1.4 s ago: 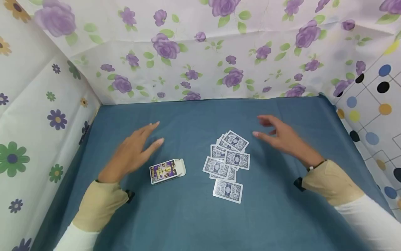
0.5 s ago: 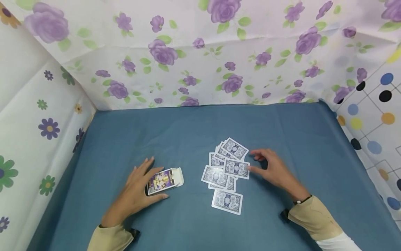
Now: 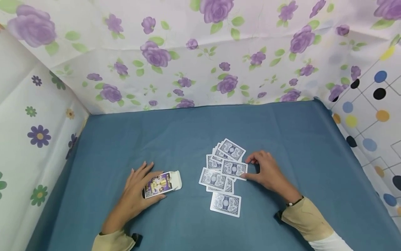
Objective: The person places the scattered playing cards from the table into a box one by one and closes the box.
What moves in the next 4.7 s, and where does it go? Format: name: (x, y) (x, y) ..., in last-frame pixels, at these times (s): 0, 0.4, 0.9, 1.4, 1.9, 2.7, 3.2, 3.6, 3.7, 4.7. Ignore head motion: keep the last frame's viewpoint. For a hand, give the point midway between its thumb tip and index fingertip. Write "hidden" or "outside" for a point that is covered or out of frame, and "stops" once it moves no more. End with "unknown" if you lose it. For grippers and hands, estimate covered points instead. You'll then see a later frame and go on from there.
purple and white card box: (159, 184) (166, 172) (174, 156) (183, 149) (183, 148) (188, 150) (192, 151) stops
blue-backed playing card: (234, 169) (238, 167) (235, 155) (222, 132) (212, 138) (208, 147) (198, 151) hidden hidden hidden
left hand: (163, 182) (170, 171) (177, 156) (187, 149) (186, 148) (191, 150) (195, 151) stops
right hand: (241, 169) (245, 165) (245, 149) (234, 125) (221, 131) (214, 139) (208, 143) stops

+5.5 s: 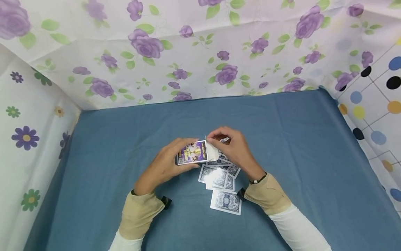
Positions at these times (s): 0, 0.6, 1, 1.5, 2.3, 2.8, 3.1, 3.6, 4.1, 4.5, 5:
purple and white card box: (192, 153) (187, 151) stops
blue-backed playing card: (231, 146) (231, 146) (231, 146) (231, 146) (231, 146) (233, 145) (233, 145) (236, 143) (237, 142) (239, 136) (238, 135)
left hand: (195, 153) (191, 151) stops
right hand: (206, 139) (203, 144) (202, 148) (201, 149) (231, 136) (235, 141) (235, 145) (238, 145) (240, 138) (243, 131) (242, 129)

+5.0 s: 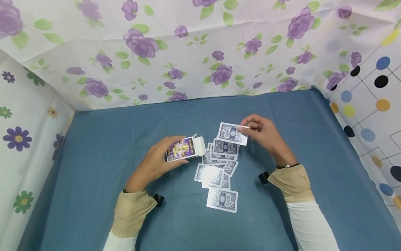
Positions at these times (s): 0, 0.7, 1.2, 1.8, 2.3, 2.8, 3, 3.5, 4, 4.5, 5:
blue-backed playing card: (233, 134) (226, 137) (219, 141) (215, 146) (214, 147) (213, 149) (212, 149) (211, 150) (208, 148) stops
right hand: (236, 128) (231, 129) (223, 133) (218, 138) (216, 140) (214, 141) (214, 141) (213, 142) (216, 135) (219, 142) (216, 144)

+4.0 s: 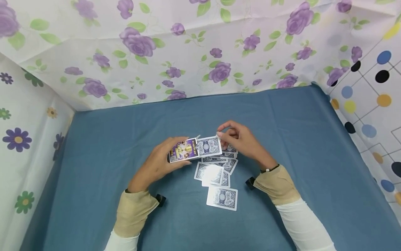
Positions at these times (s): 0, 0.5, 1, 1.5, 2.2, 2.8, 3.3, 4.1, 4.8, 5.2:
purple and white card box: (184, 150) (185, 151) (187, 152) (187, 152) (188, 153) (189, 153) (191, 154) (193, 155) (190, 153) (188, 153)
blue-backed playing card: (207, 146) (208, 148) (205, 149) (201, 149) (200, 151) (199, 152) (197, 153) hidden hidden hidden
left hand: (187, 150) (188, 151) (190, 152) (190, 152) (191, 152) (193, 153) (194, 154) (196, 155) (193, 153) (191, 153)
right hand: (215, 133) (218, 141) (215, 143) (213, 145) (211, 147) (209, 150) (208, 150) (206, 150) (210, 142) (218, 134)

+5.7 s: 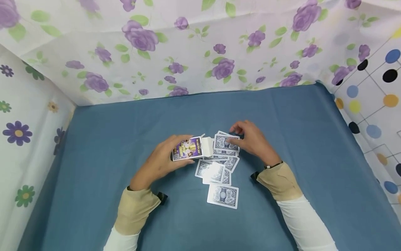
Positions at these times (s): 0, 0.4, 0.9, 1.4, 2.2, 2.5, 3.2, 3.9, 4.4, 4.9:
blue-backed playing card: (227, 143) (227, 143) (227, 141) (228, 144) (230, 140) (231, 137) (227, 134) (219, 138) (215, 142) (211, 145)
right hand: (227, 137) (229, 141) (230, 142) (231, 141) (230, 132) (232, 129) (230, 126) (222, 130) (217, 134) (213, 136)

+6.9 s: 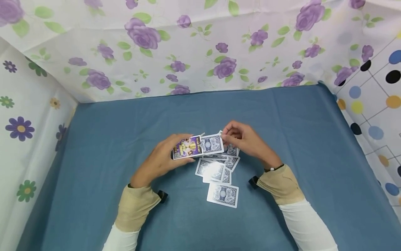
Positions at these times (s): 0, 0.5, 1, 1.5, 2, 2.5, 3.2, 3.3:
blue-backed playing card: (209, 144) (205, 146) (202, 148) (199, 149) (196, 150) hidden hidden hidden
right hand: (220, 136) (216, 139) (213, 142) (212, 143) (212, 144) (210, 145) (210, 140) (211, 140)

